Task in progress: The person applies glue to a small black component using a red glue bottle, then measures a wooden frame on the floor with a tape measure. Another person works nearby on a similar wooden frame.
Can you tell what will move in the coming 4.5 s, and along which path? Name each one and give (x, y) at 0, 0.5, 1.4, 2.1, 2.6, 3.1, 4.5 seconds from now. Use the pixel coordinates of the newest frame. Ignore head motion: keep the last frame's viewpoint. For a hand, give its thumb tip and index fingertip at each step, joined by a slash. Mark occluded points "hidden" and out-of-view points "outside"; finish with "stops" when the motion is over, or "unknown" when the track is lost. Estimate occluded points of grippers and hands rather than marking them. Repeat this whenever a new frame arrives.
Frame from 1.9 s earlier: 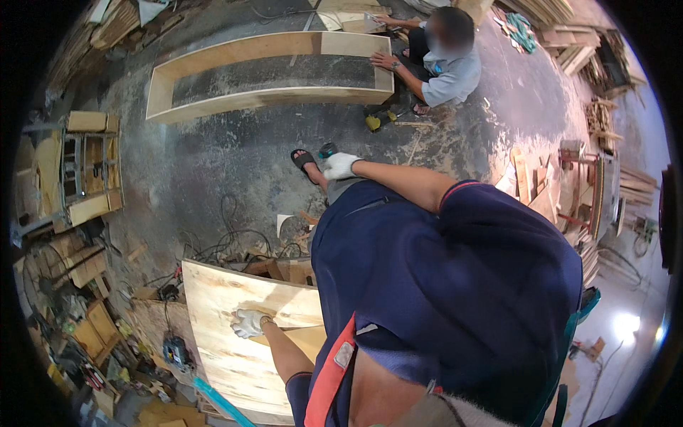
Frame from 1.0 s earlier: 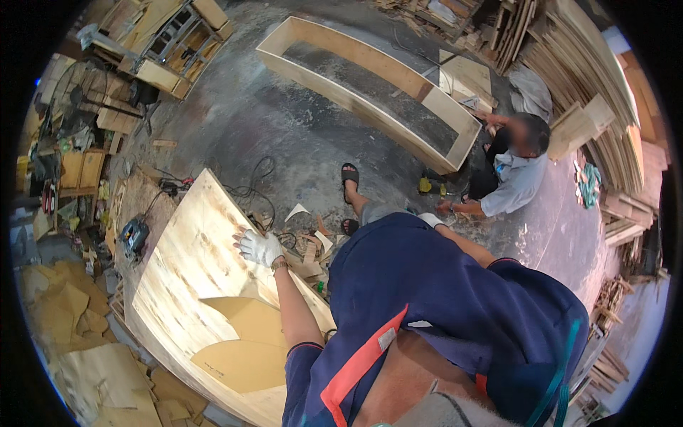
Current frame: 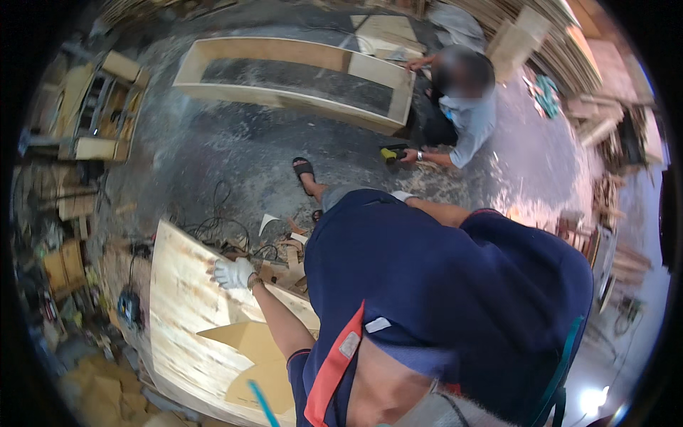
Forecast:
teal tape measure: hidden hidden hidden (159, 92) (105, 78) (115, 46) (169, 9)
left hand: (230, 256)/(206, 256) (231, 255)/(204, 256) (223, 146)/(229, 134) (113, 97)/(118, 103) (114, 96)/(127, 94) (111, 49)/(116, 48) outside
right hand: (383, 205)/(385, 205) (373, 206)/(377, 206) (310, 132)/(319, 133) (162, 82)/(166, 86) (103, 85)/(105, 87) (108, 48)/(118, 44) (167, 14)/(176, 13)

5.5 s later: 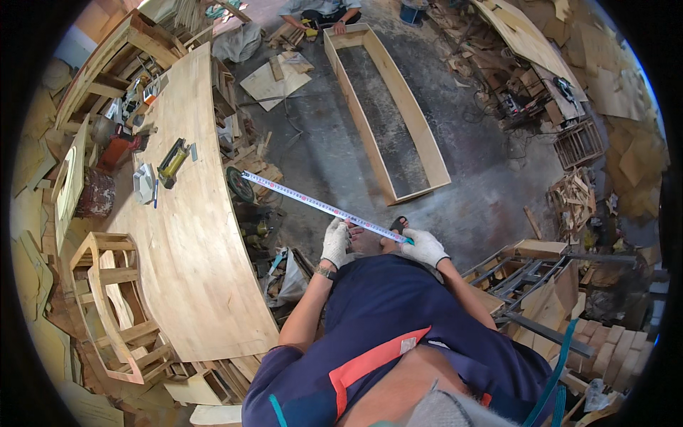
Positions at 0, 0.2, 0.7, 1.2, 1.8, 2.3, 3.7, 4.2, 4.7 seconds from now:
teal tape measure: (407, 240) (404, 243) (386, 236) (410, 248) (435, 289) (432, 288) (428, 250) (415, 229) (429, 324)
left hand: (345, 217)/(349, 221) (342, 216)/(349, 221) (352, 221)/(355, 226) (323, 216)/(329, 222) (337, 234)/(330, 230) (316, 277)/(312, 279) (418, 214)/(413, 216) (411, 200)/(411, 202) (381, 125)/(376, 128)
right hand: (402, 245)/(404, 235) (399, 247)/(402, 239) (379, 242)/(384, 230) (406, 254)/(403, 241) (428, 290)/(430, 286) (429, 286)/(430, 287) (426, 244)/(424, 248) (416, 220)/(413, 225) (417, 336)/(425, 333)

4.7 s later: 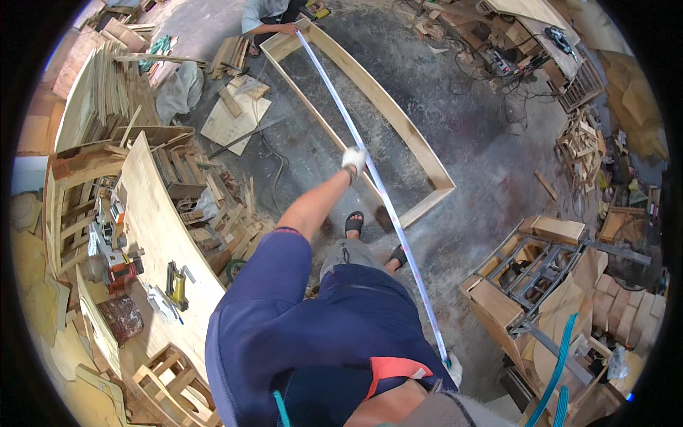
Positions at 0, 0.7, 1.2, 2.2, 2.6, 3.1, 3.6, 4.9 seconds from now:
teal tape measure: (448, 364) (424, 308) (413, 281) (425, 315) (442, 302) (442, 273) (449, 287) (454, 290)
left hand: (365, 154)/(362, 157) (373, 171)/(374, 169) (370, 163)/(369, 160) (379, 183)/(382, 186) (341, 196)/(346, 195) (332, 222)/(341, 222) (329, 222)/(337, 223) (340, 215)/(348, 215)
right hand: (441, 364)/(450, 356) (420, 304)/(424, 301) (410, 279)/(414, 278) (422, 312)/(424, 309) (438, 302)/(442, 294) (437, 276)/(440, 265) (444, 288)/(446, 280) (445, 292)/(447, 285)

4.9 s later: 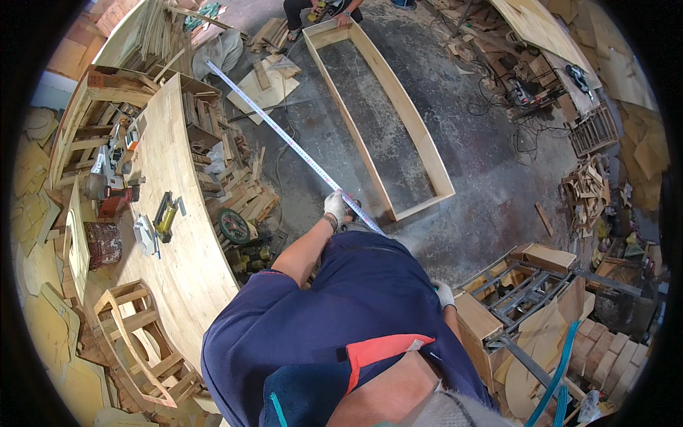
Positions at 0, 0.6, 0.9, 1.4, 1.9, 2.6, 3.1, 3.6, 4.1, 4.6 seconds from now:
teal tape measure: (435, 286) (446, 304) (437, 342) (414, 319) (399, 268) (394, 273) (392, 269) (390, 267) (388, 271) (393, 262)
left hand: (338, 189)/(345, 192) (381, 167)/(385, 169) (392, 170)/(396, 174) (387, 142)/(390, 143) (378, 130)/(381, 132) (381, 135)/(384, 137) (377, 133)/(380, 135) (372, 132)/(374, 134) (375, 137)/(377, 139) (351, 197)/(348, 198)
right hand: (426, 288)/(429, 283) (440, 303)/(445, 297) (432, 342)/(441, 335) (409, 318)/(415, 314) (394, 264)/(403, 263) (388, 268)/(396, 268) (387, 263)/(394, 264) (385, 262)/(394, 262) (383, 266)/(390, 267) (389, 259)/(395, 259)

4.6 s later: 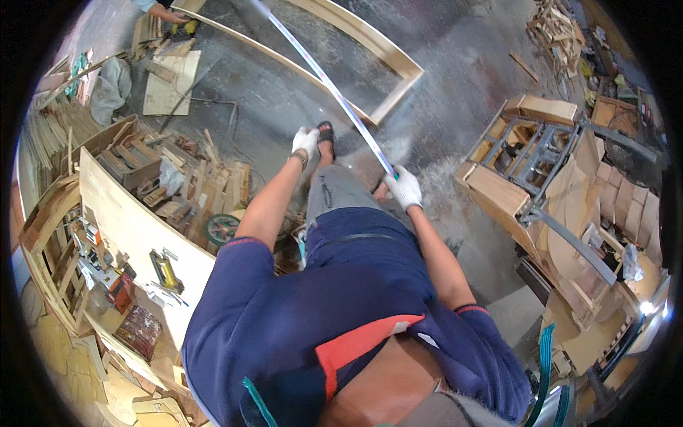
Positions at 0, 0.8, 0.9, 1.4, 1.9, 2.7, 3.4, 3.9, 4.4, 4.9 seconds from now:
teal tape measure: (394, 175) (391, 154) (392, 152) (392, 152) (393, 152) (399, 152) (432, 129) (451, 112) (454, 113) (459, 105)
left hand: (315, 130)/(313, 131) (362, 233)/(343, 230) (361, 233)/(343, 230) (361, 235)/(343, 232) (361, 234)/(344, 231) (365, 227)/(346, 223) (369, 202)/(371, 208) (434, 162)/(417, 167) (439, 150)/(421, 156) outside/(266, 9)
right hand: (388, 175)/(394, 171) (385, 154)/(392, 151) (385, 153)/(393, 147) (385, 154)/(394, 146) (386, 153)/(393, 147) (392, 154)/(399, 148) (427, 130)/(429, 123) (447, 114)/(448, 107) (450, 113)/(451, 108) (455, 106)/(454, 100)

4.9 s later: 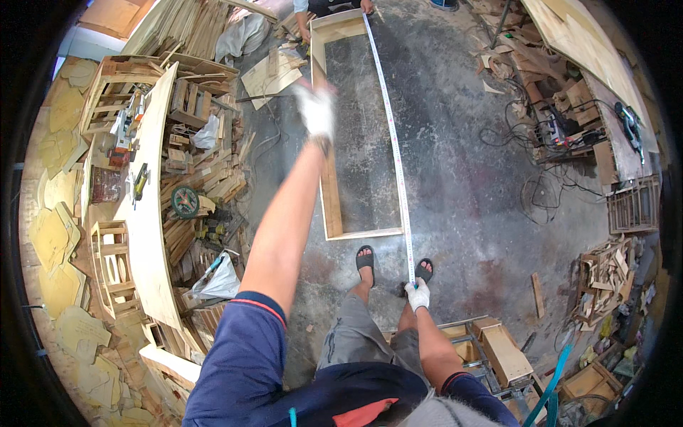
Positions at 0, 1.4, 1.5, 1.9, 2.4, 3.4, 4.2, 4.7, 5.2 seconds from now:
teal tape measure: (414, 286) (415, 273) (415, 273) (416, 269) (413, 270) (414, 268) (419, 263) stops
left hand: (307, 86)/(288, 90) (352, 318)/(337, 310) (352, 318)/(338, 310) (356, 319)/(341, 311) (355, 319)/(340, 310) (371, 244)/(367, 232) (360, 231)/(351, 223) (355, 220)/(349, 211) (353, 220)/(349, 211)
right hand: (407, 284)/(416, 279) (409, 272)/(416, 268) (409, 272)/(416, 268) (410, 268)/(419, 264) (407, 269)/(416, 266) (408, 268)/(416, 265) (410, 262)/(422, 259) stops

